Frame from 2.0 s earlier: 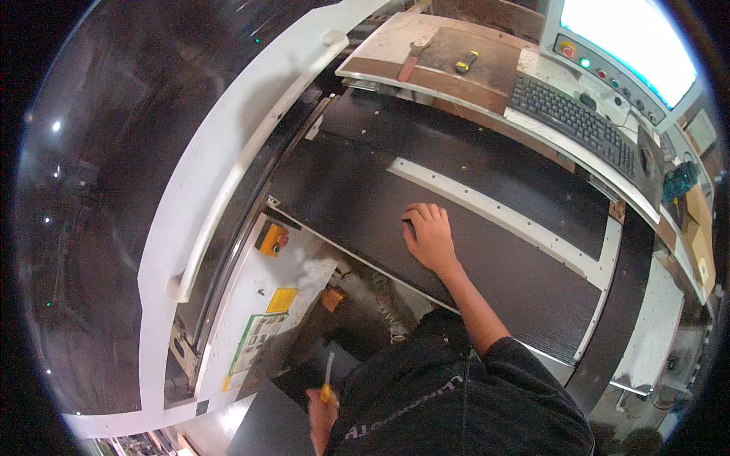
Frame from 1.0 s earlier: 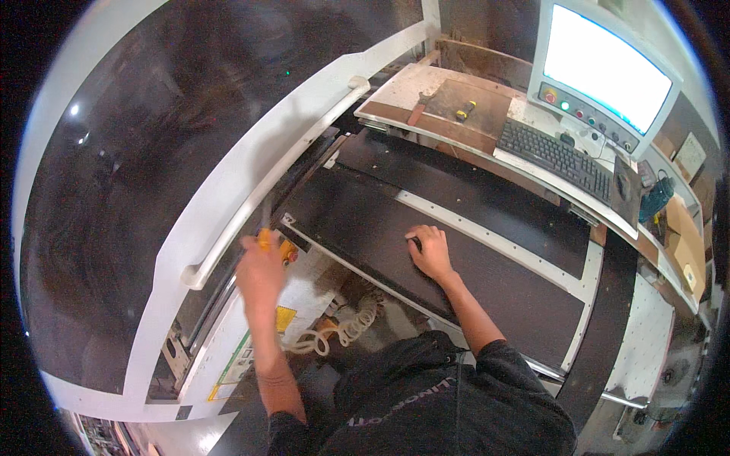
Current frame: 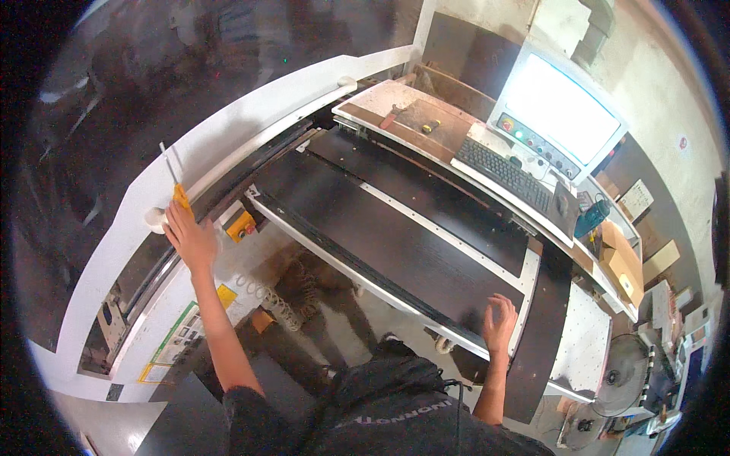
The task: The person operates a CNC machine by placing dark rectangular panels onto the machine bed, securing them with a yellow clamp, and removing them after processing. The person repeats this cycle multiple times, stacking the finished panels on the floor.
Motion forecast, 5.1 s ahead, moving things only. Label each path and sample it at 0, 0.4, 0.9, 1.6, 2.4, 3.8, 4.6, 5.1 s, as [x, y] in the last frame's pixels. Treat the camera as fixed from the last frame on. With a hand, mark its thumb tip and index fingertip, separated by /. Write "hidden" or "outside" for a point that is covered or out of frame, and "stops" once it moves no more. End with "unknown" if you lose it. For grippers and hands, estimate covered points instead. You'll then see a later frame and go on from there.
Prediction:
dark rectangular panel: [422, 190] [422, 190] [422, 206] [454, 223] [537, 369] [546, 321] stops
dark rectangular panel: [379, 245] [379, 245] [379, 245] [379, 245] [379, 245] [394, 257] [393, 278] [397, 270]
left hand: [203, 217]/[176, 202] [340, 355]/[337, 355] [357, 368]/[349, 367] [415, 275]/[409, 268] [505, 380]/[511, 378] [384, 278]/[376, 286] [330, 262]/[318, 269] [376, 291]/[371, 306]
right hand: [490, 309]/[492, 302] [521, 272]/[525, 267] [512, 245]/[524, 249] [535, 267]/[544, 255] unknown

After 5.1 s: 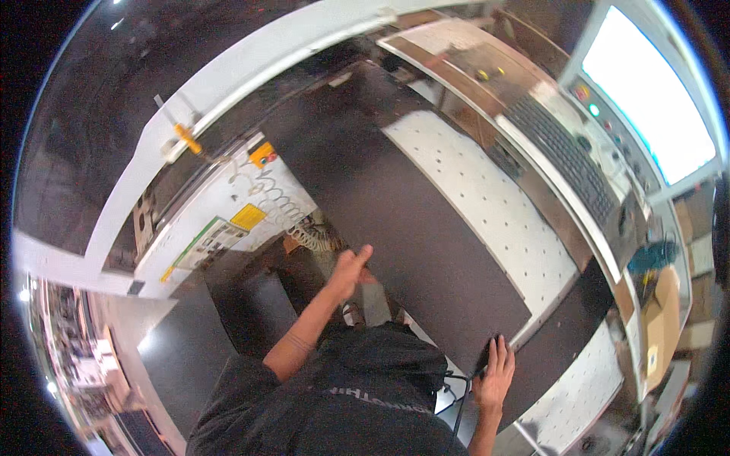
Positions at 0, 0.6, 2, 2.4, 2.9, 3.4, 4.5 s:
dark rectangular panel: [405, 228] [419, 226] [402, 133] [420, 120] [428, 125] [423, 120] [421, 113]
left hand: [367, 246]/[364, 260] [410, 261]/[430, 265] [364, 136]/[351, 127] [372, 131]/[371, 124] [381, 127]/[359, 110] [370, 117]/[349, 106] [362, 102]/[351, 94]
right hand: [484, 378]/[495, 342] [543, 399]/[550, 393] [482, 213]/[500, 213] [514, 221]/[533, 216] [486, 243]/[510, 220] [481, 224]/[501, 205] [484, 224]/[507, 203]

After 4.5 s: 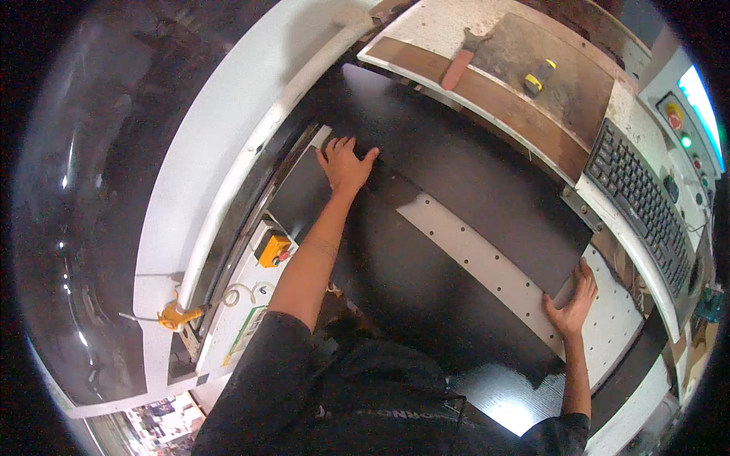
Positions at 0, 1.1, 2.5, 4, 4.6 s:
yellow air blow gun: [176, 318] [176, 318] [263, 355] [180, 352] [182, 314]
dark rectangular panel: [462, 171] [448, 163] [394, 186] stops
left hand: [372, 149]/[353, 140] [273, 357]/[273, 351] [270, 348]/[267, 341] [188, 349]/[201, 333] [253, 339]/[237, 334]
right hand: [551, 296]/[579, 267] [546, 269]/[561, 255] [481, 327]/[484, 321] [488, 322]/[489, 315] [464, 296]/[462, 284]

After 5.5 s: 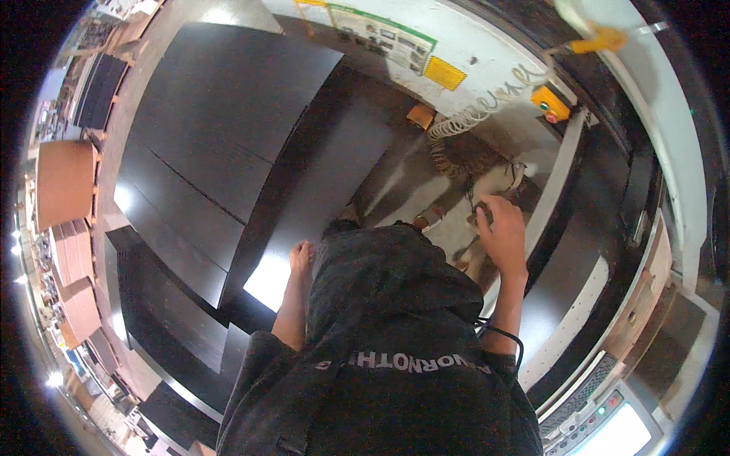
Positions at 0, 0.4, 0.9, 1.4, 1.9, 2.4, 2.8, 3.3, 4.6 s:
dark rectangular panel: [319, 194] [319, 194] [319, 194] [319, 194] [331, 201] [336, 207] [338, 222] [366, 242] [263, 160]
left hand: [306, 241]/[311, 243] [293, 263]/[298, 268] [289, 292]/[307, 296] [291, 286]/[302, 279] [295, 289]/[304, 288] [284, 297]/[299, 286] [287, 302]/[298, 293] [293, 320]/[306, 309] [176, 197]/[185, 198]
right hand: [482, 212]/[485, 198] [418, 210]/[419, 197] [377, 178]/[393, 169] [359, 162]/[364, 165] [374, 134]/[388, 104] [381, 158]/[398, 131] [381, 157]/[398, 152] [431, 183]/[451, 174] [347, 150]/[369, 149]

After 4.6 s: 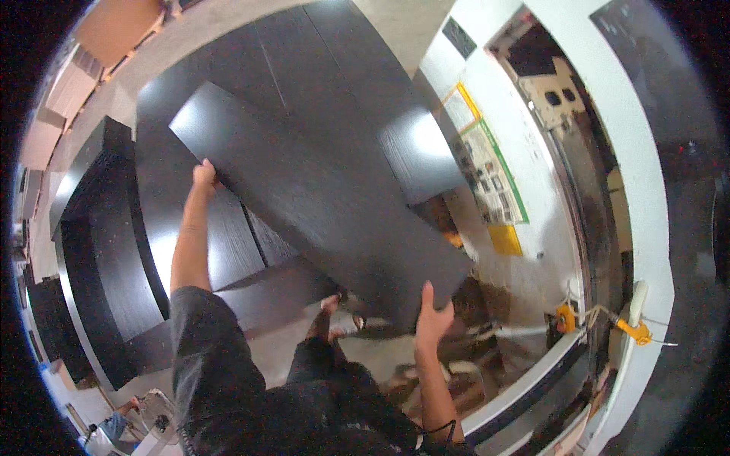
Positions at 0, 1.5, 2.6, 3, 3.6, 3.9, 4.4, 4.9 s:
dark rectangular panel: [314, 199] [325, 183] [325, 183] hidden hidden hidden hidden hidden
dark rectangular panel: [268, 296] [343, 307] [361, 366] [330, 268] [310, 183] [303, 164] hidden hidden
left hand: [205, 161]/[212, 168] [251, 326]/[268, 316] [236, 330]/[258, 319] [225, 207]/[241, 212] [247, 205]/[255, 208] [335, 292]/[337, 290] [395, 281]/[396, 277] [595, 331]/[597, 321]
right hand: [429, 286]/[437, 289] [417, 295]/[425, 296] [504, 407]/[523, 396] [450, 382]/[461, 378] [413, 271]/[421, 261] [420, 279]/[421, 271] [405, 382]/[407, 375] outside

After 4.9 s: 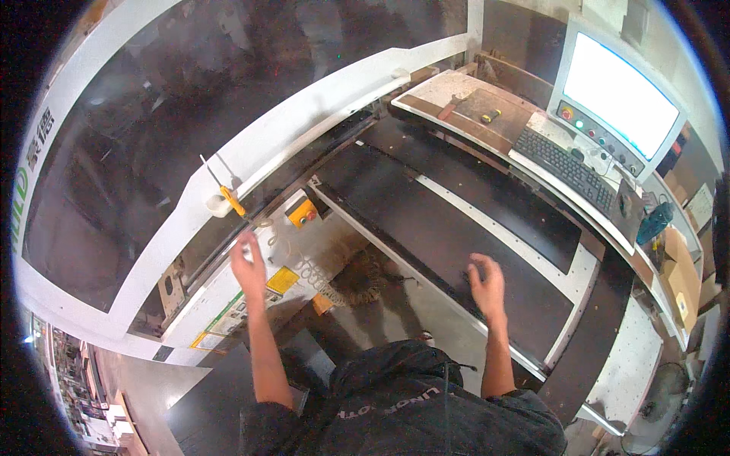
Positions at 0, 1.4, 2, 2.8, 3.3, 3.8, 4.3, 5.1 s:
yellow air blow gun: [232, 199] [389, 200] [373, 234] [207, 196] [227, 197] [233, 198] stops
dark rectangular panel: [477, 188] [477, 188] [477, 188] [479, 200] [485, 200] [499, 213] [554, 298] [572, 414]
left hand: [254, 241]/[252, 237] [393, 213]/[376, 217] [372, 249]/[354, 251] [207, 193]/[207, 204] [234, 211]/[214, 209] [406, 235]/[409, 236] [484, 249]/[490, 256] [554, 387]/[551, 389]
right hand: [472, 270]/[475, 260] [506, 260]/[509, 252] [509, 259]/[511, 253] [567, 246]/[583, 247] [577, 243]/[579, 245] [594, 268]/[610, 260] [639, 418]/[659, 400] outside

